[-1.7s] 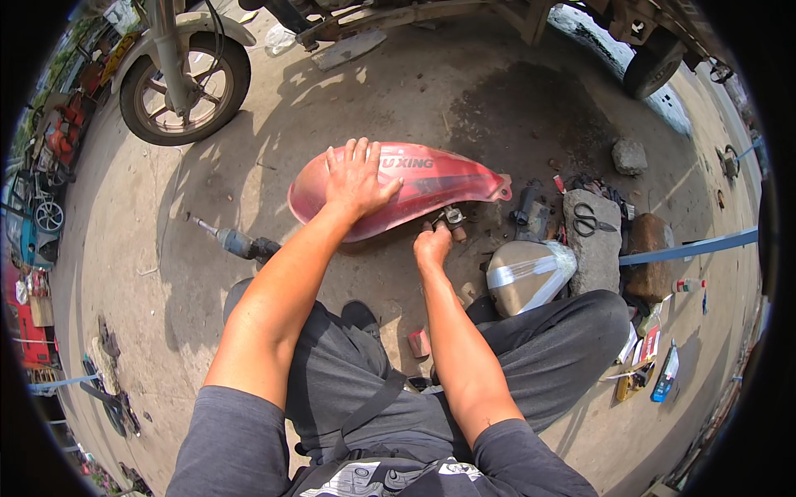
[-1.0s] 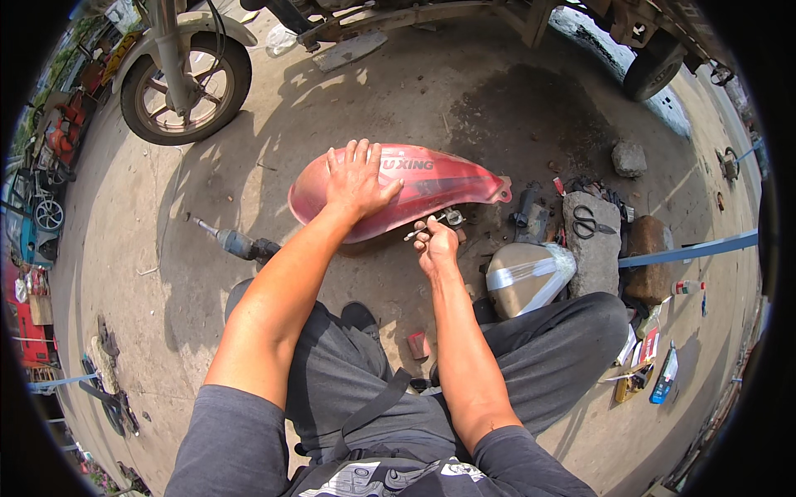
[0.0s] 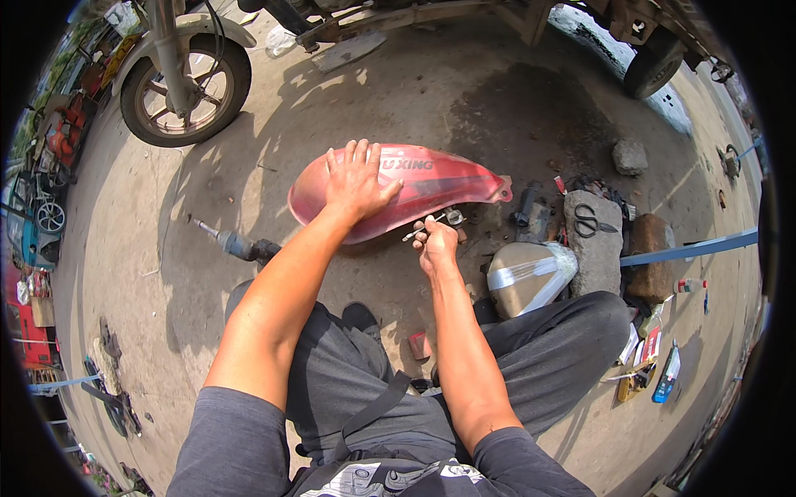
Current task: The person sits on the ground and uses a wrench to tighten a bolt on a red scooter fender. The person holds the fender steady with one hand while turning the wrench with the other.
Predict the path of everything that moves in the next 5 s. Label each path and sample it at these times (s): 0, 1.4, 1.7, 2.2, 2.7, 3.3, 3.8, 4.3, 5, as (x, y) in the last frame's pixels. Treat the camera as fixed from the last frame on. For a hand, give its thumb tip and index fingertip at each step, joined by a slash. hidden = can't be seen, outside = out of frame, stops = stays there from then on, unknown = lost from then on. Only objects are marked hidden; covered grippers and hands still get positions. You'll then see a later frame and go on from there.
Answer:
right hand: (427, 217)/(423, 221) (417, 222)/(416, 230) (420, 226)/(420, 234) (426, 218)/(418, 223) (424, 238)/(431, 236) (418, 221)/(414, 227) (426, 228)/(425, 231) (420, 224)/(415, 230) (418, 227)/(414, 233)

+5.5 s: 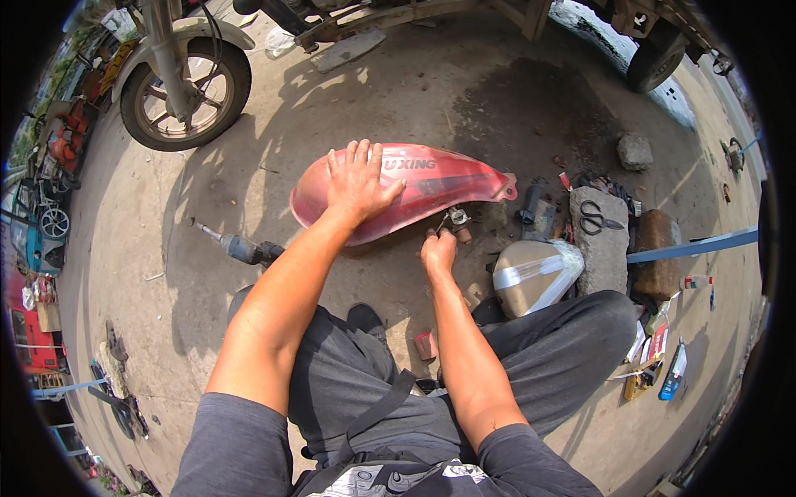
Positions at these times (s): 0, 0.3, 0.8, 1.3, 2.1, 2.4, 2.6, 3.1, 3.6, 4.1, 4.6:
small silver open-end wrench: (442, 226) (426, 232) (422, 231) (428, 231) (421, 232) (429, 231) (438, 228) (444, 236) (429, 246) stops
right hand: (430, 227)/(429, 232) (419, 225)/(414, 231) (418, 224)/(413, 228) (419, 227)/(414, 232) (419, 223)/(417, 229) (419, 228)/(415, 232) (425, 234)/(431, 234) (439, 220)/(429, 221) (440, 212)/(436, 224) (437, 209)/(433, 224) (440, 214)/(439, 220)

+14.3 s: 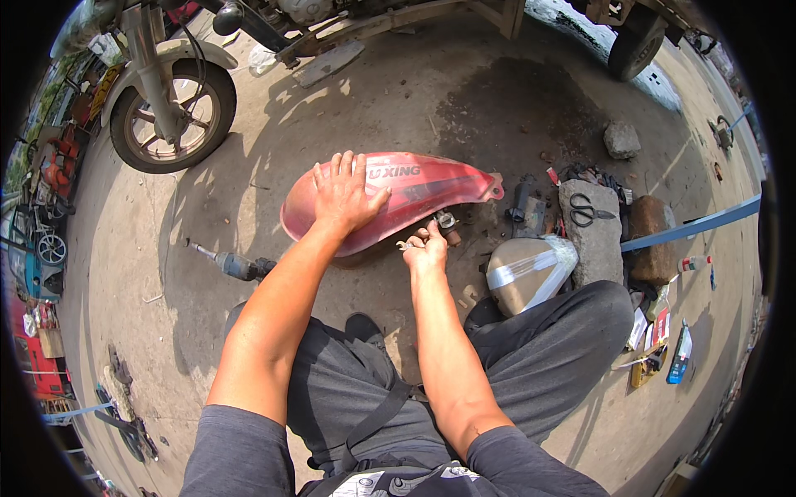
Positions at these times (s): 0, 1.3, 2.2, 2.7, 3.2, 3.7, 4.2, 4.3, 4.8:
small silver open-end wrench: (417, 246) (416, 248) (416, 245) (408, 266) (420, 243) (418, 241) (421, 244) (431, 231) (416, 254)
right hand: (435, 218)/(431, 224) (435, 219)/(431, 224) (432, 217)/(430, 223) (419, 235)/(418, 240) (436, 228)/(429, 225) (434, 224)/(428, 224) (427, 226)/(422, 224) (427, 227)/(422, 223) (429, 224)/(427, 232)

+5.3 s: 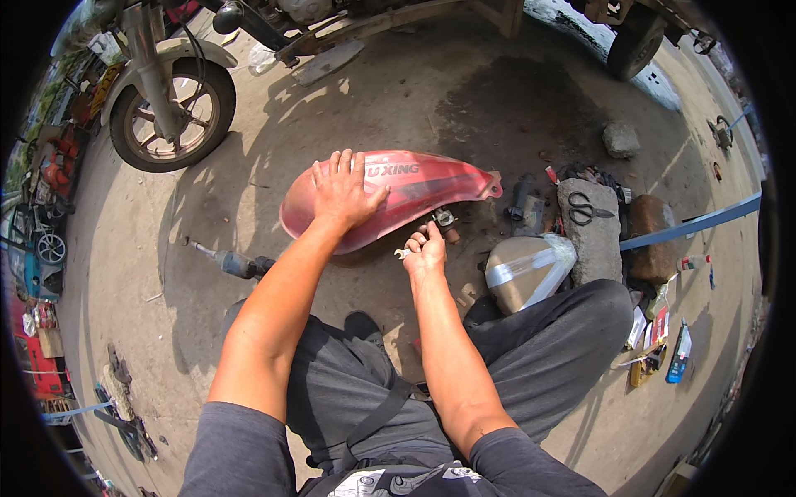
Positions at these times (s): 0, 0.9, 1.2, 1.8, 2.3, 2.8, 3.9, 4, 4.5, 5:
small silver open-end wrench: (414, 250) (458, 175) hidden hidden hidden hidden hidden hidden hidden hidden
left hand: (383, 187)/(356, 153) (432, 228)/(430, 232) (428, 215)/(429, 227) (433, 211)/(433, 219) stops
right hand: (430, 220)/(425, 226) (465, 182)/(453, 168) (460, 191)/(450, 170) stops

